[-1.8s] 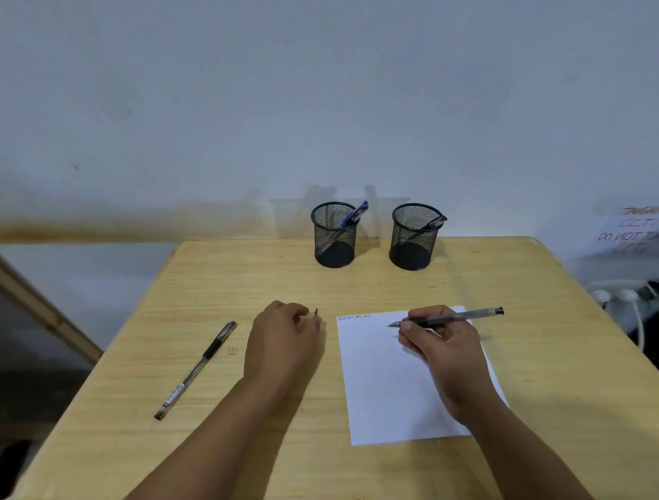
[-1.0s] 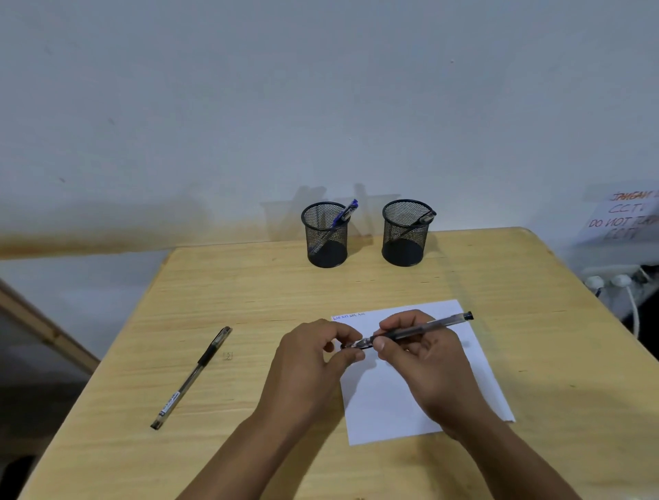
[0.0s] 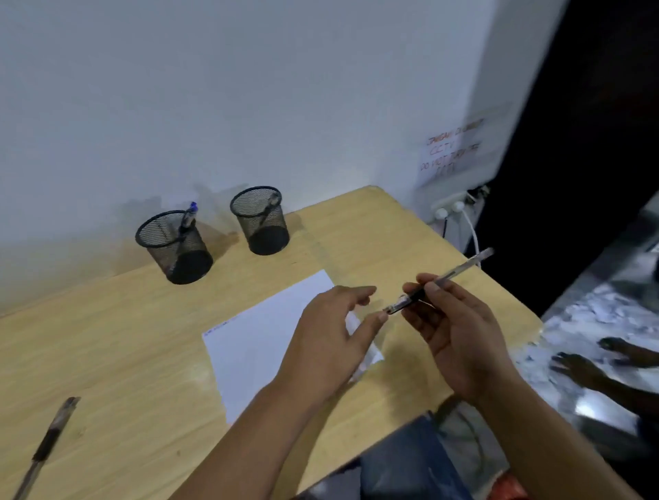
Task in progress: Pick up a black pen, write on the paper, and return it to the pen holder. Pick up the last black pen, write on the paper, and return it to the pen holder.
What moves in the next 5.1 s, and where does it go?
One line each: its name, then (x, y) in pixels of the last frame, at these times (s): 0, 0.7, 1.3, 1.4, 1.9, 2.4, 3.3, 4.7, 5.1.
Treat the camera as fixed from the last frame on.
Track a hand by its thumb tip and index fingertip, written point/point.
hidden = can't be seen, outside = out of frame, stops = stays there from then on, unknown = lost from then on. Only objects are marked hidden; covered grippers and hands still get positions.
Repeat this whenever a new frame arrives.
black gel pen: (441, 280) outside hidden hidden hidden hidden hidden hidden hidden
clear pen cap with black clip: (397, 305) outside hidden hidden hidden hidden hidden hidden hidden
black gel pen with barcode label: (41, 457) (41, 457) (41, 457) (41, 457) (41, 457) (41, 457) (49, 441) (205, 337) (219, 335)
clear pen cap with black clip: (65, 412) (65, 412) (65, 412) (65, 412) (65, 412) (65, 412) (37, 381) (159, 344) (168, 343)
left hand: (385, 311)/(379, 288) (510, 353)/(497, 316) (510, 353)/(500, 313) (511, 353)/(500, 314) (443, 315)/(433, 287) (143, 364)/(150, 341) (28, 397)/(34, 407) (152, 348)/(155, 344) (162, 346)/(166, 340)
right hand: (428, 288)/(417, 279) outside outside outside (530, 329)/(526, 316) (221, 363)/(206, 362) (19, 457)/(39, 437) (164, 346)/(154, 350) (170, 346)/(169, 347)

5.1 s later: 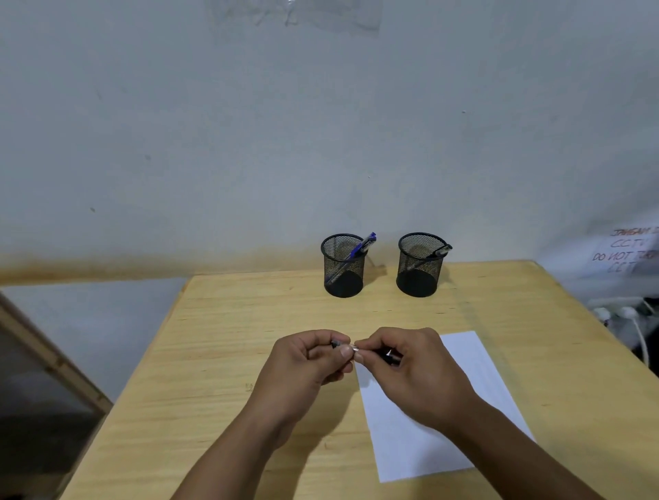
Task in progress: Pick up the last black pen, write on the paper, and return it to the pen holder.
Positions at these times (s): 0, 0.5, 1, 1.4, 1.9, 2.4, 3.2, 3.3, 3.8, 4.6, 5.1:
black gel pen with barcode label: (392, 358) (425, 378) (442, 375) (462, 342) (433, 330) stops
clear pen cap with black clip: (342, 346) (308, 352) (308, 360) (307, 365) stops
left hand: (351, 348)/(352, 344) (312, 351)/(310, 334) (348, 381)/(345, 356) (379, 409)/(364, 375) stops
right hand: (357, 351)/(353, 351) (414, 354)/(410, 341) (435, 363)/(425, 337) (429, 340)/(428, 331) (401, 335)/(405, 334) (399, 333)/(402, 338) (397, 336)/(402, 338) (397, 336)/(402, 338) (399, 335)/(405, 337) stops

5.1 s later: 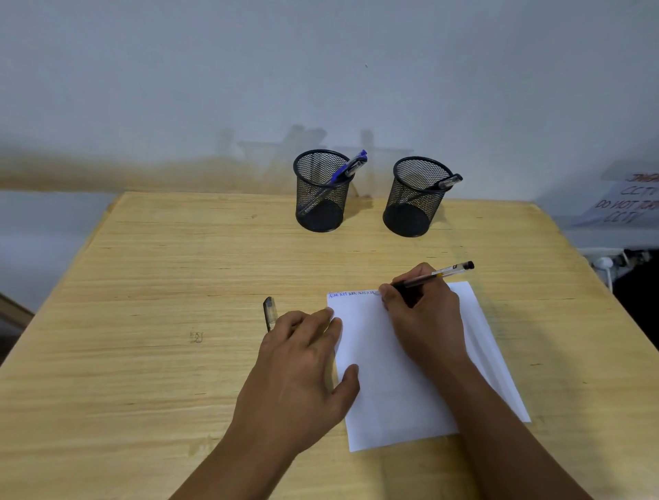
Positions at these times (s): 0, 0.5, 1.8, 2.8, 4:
black gel pen with barcode label: (426, 277) (452, 276) (464, 325) (445, 353) (446, 177)
clear pen cap with black clip: (270, 312) (270, 312) (335, 319) (366, 349) hidden
left hand: (351, 369)/(337, 331) (356, 368)/(340, 327) (330, 328)/(337, 314) (369, 350)/(381, 348) (438, 212)/(403, 185)
right hand: (385, 284)/(395, 286) (410, 275)/(408, 278) (410, 327)/(410, 326) (390, 355)/(395, 354) (483, 155)/(475, 160)

